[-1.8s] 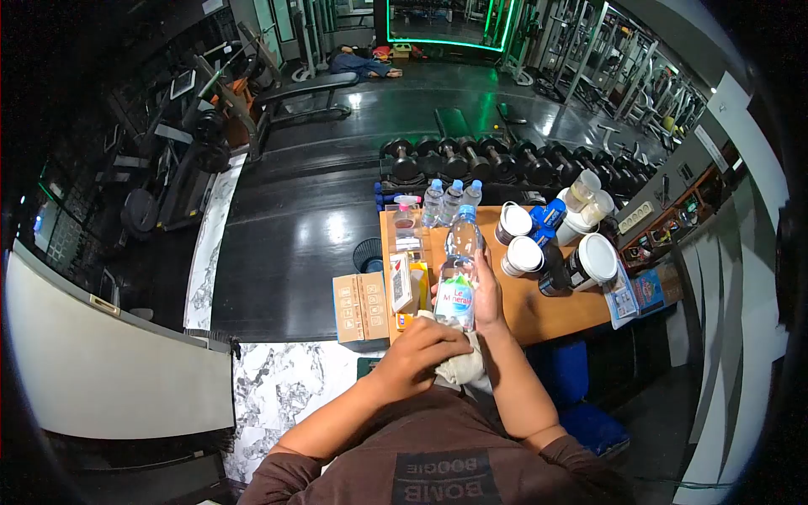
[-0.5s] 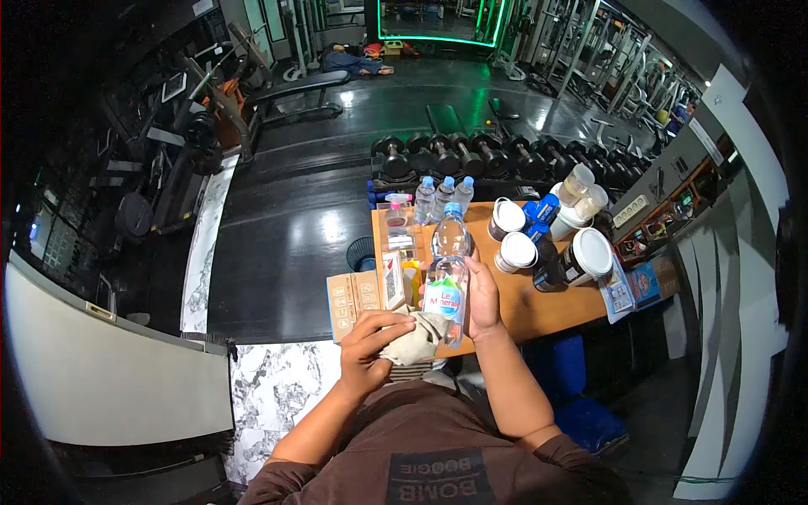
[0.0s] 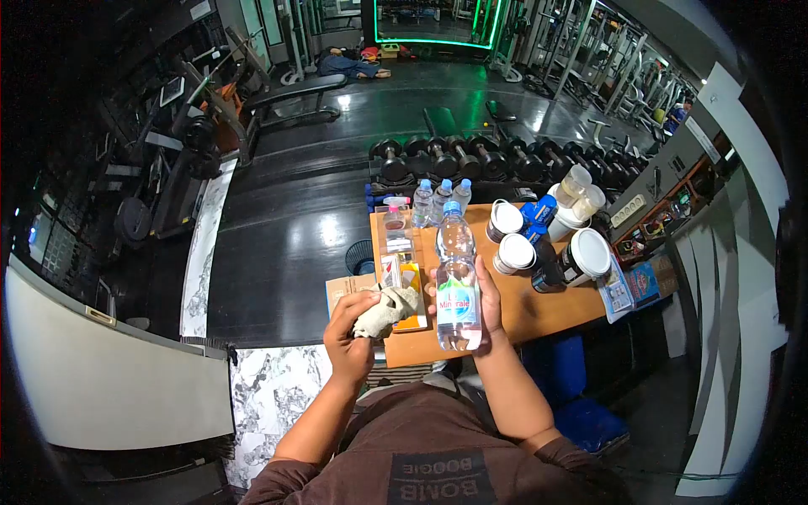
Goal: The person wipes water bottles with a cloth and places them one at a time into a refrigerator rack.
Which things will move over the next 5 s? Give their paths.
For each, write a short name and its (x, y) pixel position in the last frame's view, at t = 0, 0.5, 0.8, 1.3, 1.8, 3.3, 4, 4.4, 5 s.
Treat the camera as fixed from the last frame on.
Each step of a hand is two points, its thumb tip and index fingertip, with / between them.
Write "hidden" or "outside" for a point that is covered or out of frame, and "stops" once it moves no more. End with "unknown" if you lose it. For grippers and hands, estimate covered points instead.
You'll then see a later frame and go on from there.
beige cloth: (385, 312) (368, 237) (423, 241) (449, 315) (426, 286) (437, 314) (384, 306) (368, 286) (414, 227)
clear water bottle with blue cap: (457, 280) (425, 305) (422, 310) (432, 262) (419, 317) (441, 258) (443, 271) (441, 281) (415, 304)
left hand: (368, 321)/(378, 296) (358, 252)/(354, 216) (405, 255)/(422, 226) (432, 327)/(456, 302) (416, 283)/(433, 267) (406, 334)/(445, 320) (362, 312)/(381, 289) (349, 305)/(356, 260) (394, 238)/(408, 205)
right hand: (484, 254)/(441, 259) (448, 275)/(421, 258) (441, 279)/(416, 265) (453, 260)/(440, 236) (435, 276)/(412, 264) (459, 251)/(452, 227) (461, 254)/(442, 240) (458, 261)/(427, 261) (434, 271)/(399, 280)

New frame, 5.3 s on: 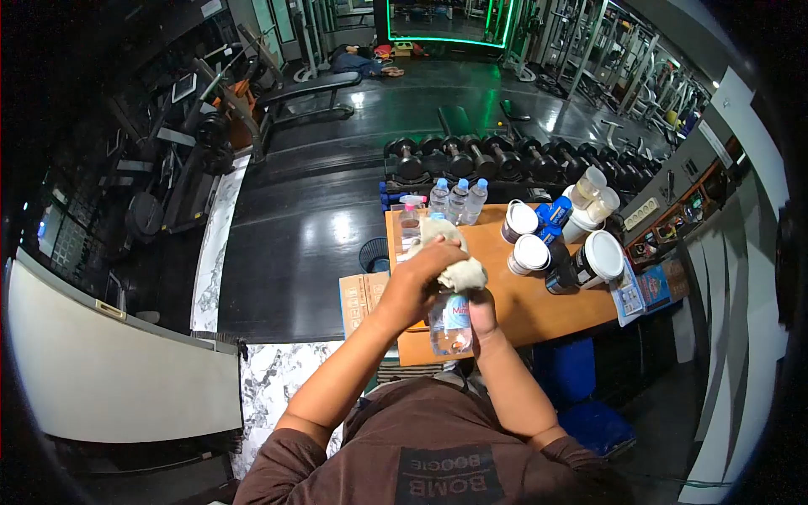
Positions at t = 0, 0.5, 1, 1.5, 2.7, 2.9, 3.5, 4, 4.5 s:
beige cloth: (454, 263) (451, 272) (445, 246) (466, 329) (457, 339) (430, 319) (387, 247) (453, 239) (454, 269)
clear water bottle with blue cap: (448, 306) (448, 309) (449, 297) (463, 263) (464, 270) (462, 272) (452, 278) (443, 302) (446, 315)
left hand: (451, 280)/(465, 254) (444, 278)/(461, 259) (434, 255)/(449, 232) (438, 339)/(473, 326) (437, 349)/(467, 332) (416, 322)/(437, 303) (377, 257)/(377, 216) (437, 241)/(461, 217) (447, 290)/(464, 263)
right hand: (470, 269)/(441, 265) (466, 271)/(439, 264) (465, 265)/(432, 273) (481, 253)/(457, 250) (485, 256)/(466, 244) (485, 258)/(468, 234) (485, 253)/(439, 257) (470, 264)/(424, 281) (474, 266)/(440, 261)

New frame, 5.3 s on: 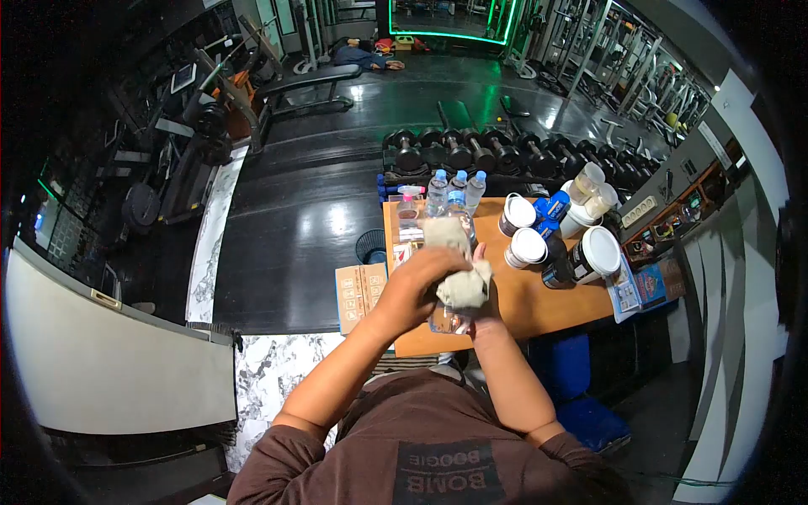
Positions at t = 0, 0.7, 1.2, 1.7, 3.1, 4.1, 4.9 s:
beige cloth: (460, 271) (458, 272) (464, 326) (456, 269) (474, 271) (452, 281) (402, 281)
clear water bottle with blue cap: (452, 271) (452, 274) (470, 251) (454, 269) (486, 245) (480, 249) (488, 250)
left hand: (449, 287)/(464, 263) (447, 281)/(462, 254) (454, 348)/(483, 335) (448, 278)/(462, 254) (465, 290)/(486, 268) (458, 285)/(452, 257) (383, 267)/(384, 258)
right hand: (491, 241)/(442, 244) (485, 244)/(443, 242) (497, 235)/(453, 248) (480, 240)/(445, 240) (491, 235)/(465, 232) (508, 240)/(471, 232) (512, 236)/(489, 235)

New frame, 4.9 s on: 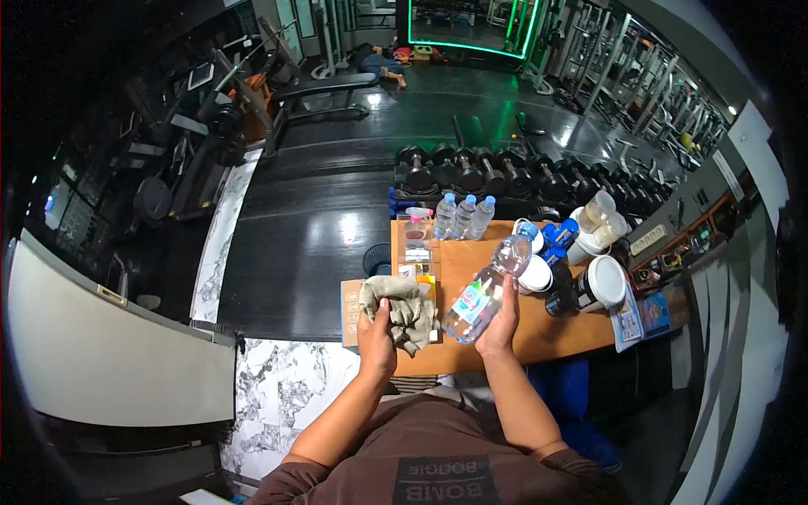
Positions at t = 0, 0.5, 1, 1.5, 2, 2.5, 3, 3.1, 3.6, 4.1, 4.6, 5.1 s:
beige cloth: (400, 312) (387, 302) (373, 306) (376, 394) (318, 466) (333, 460) (364, 428) (364, 427) (369, 443) (371, 446) (369, 436) (366, 433)
clear water bottle with blue cap: (487, 288) (511, 300) (467, 372) (405, 493) outside outside (353, 471) (354, 469) (353, 482) (380, 502) (390, 504) outside
left hand: (382, 298)/(385, 287) (372, 286)/(374, 281) (371, 283)/(383, 280) (386, 381)/(402, 378) (329, 465)/(344, 468) (350, 460)/(362, 464) (372, 423)/(376, 426) (373, 423)/(376, 425) (377, 440)/(380, 443) (379, 442)/(382, 445) (377, 433)/(380, 435) (375, 430)/(378, 431)
right hand: (513, 276)/(490, 272) (517, 300)/(511, 291) (470, 372)/(485, 358) (402, 486)/(427, 489) outside outside (353, 464)/(357, 474) (354, 461)/(358, 471) (357, 471)/(359, 487) (385, 495)/outside (395, 497)/outside (395, 495)/outside

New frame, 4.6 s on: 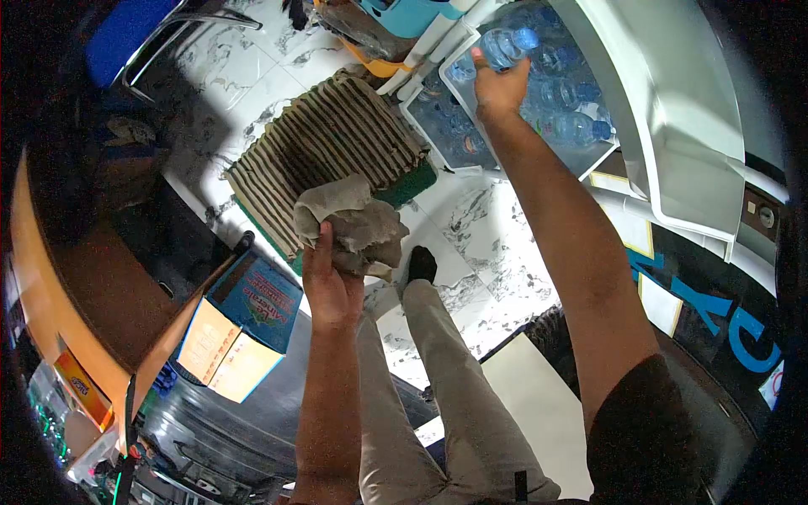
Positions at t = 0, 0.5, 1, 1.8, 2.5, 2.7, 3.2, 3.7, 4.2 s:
beige cloth: (351, 227) (349, 239) (334, 257) hidden hidden hidden hidden hidden hidden
clear water bottle with blue cap: (496, 50) (496, 36) (502, 33) hidden hidden hidden hidden hidden hidden
left hand: (322, 223)/(328, 202) (319, 234)/(326, 214) (303, 254)/(305, 229) unknown
right hand: (471, 49)/(507, 44) (465, 53)/(504, 48) (483, 75)/(505, 66) unknown

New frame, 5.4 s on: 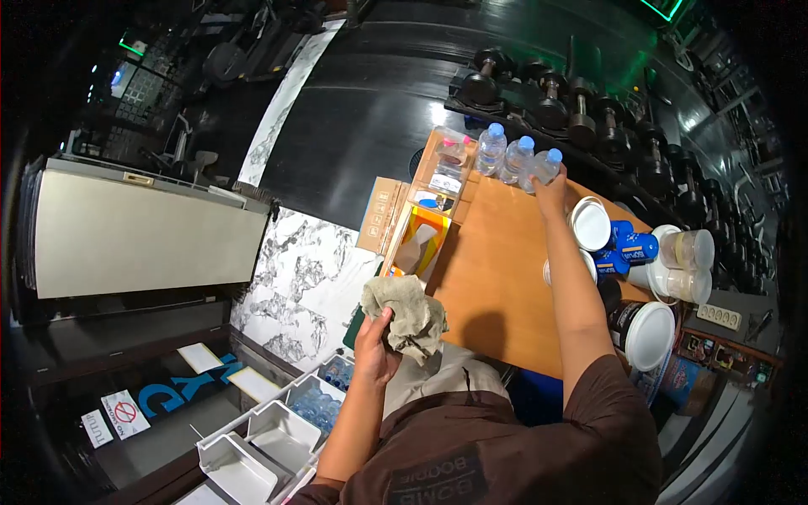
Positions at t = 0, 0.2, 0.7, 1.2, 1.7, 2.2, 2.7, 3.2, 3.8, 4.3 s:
beige cloth: (407, 316) (404, 321) (408, 320) (365, 317) (302, 285) (241, 385) (319, 323) (270, 329) (267, 301) (276, 328)
clear water bottle with blue cap: (542, 172) (542, 171) (548, 219) (477, 320) (321, 393) (267, 403) (282, 376) (264, 391) (274, 377) (285, 376)
left hand: (386, 306)/(392, 291) (382, 311)/(387, 295) (385, 309)/(394, 292) (340, 299)/(363, 282) (272, 262)/(301, 252) (226, 395)/(271, 389) (295, 310)/(306, 296) (267, 327)/(278, 324) (267, 291)/(245, 278) (271, 318)/(267, 327)
right hand: (530, 172)/(556, 155) (529, 170)/(554, 157) (536, 216)/(560, 199) (470, 316)/(498, 268) (343, 396)/(343, 338) (283, 400)/(283, 349) (291, 355)/(299, 320) (276, 383)/(277, 336) (283, 366)/(287, 331) (322, 353)/(296, 319)

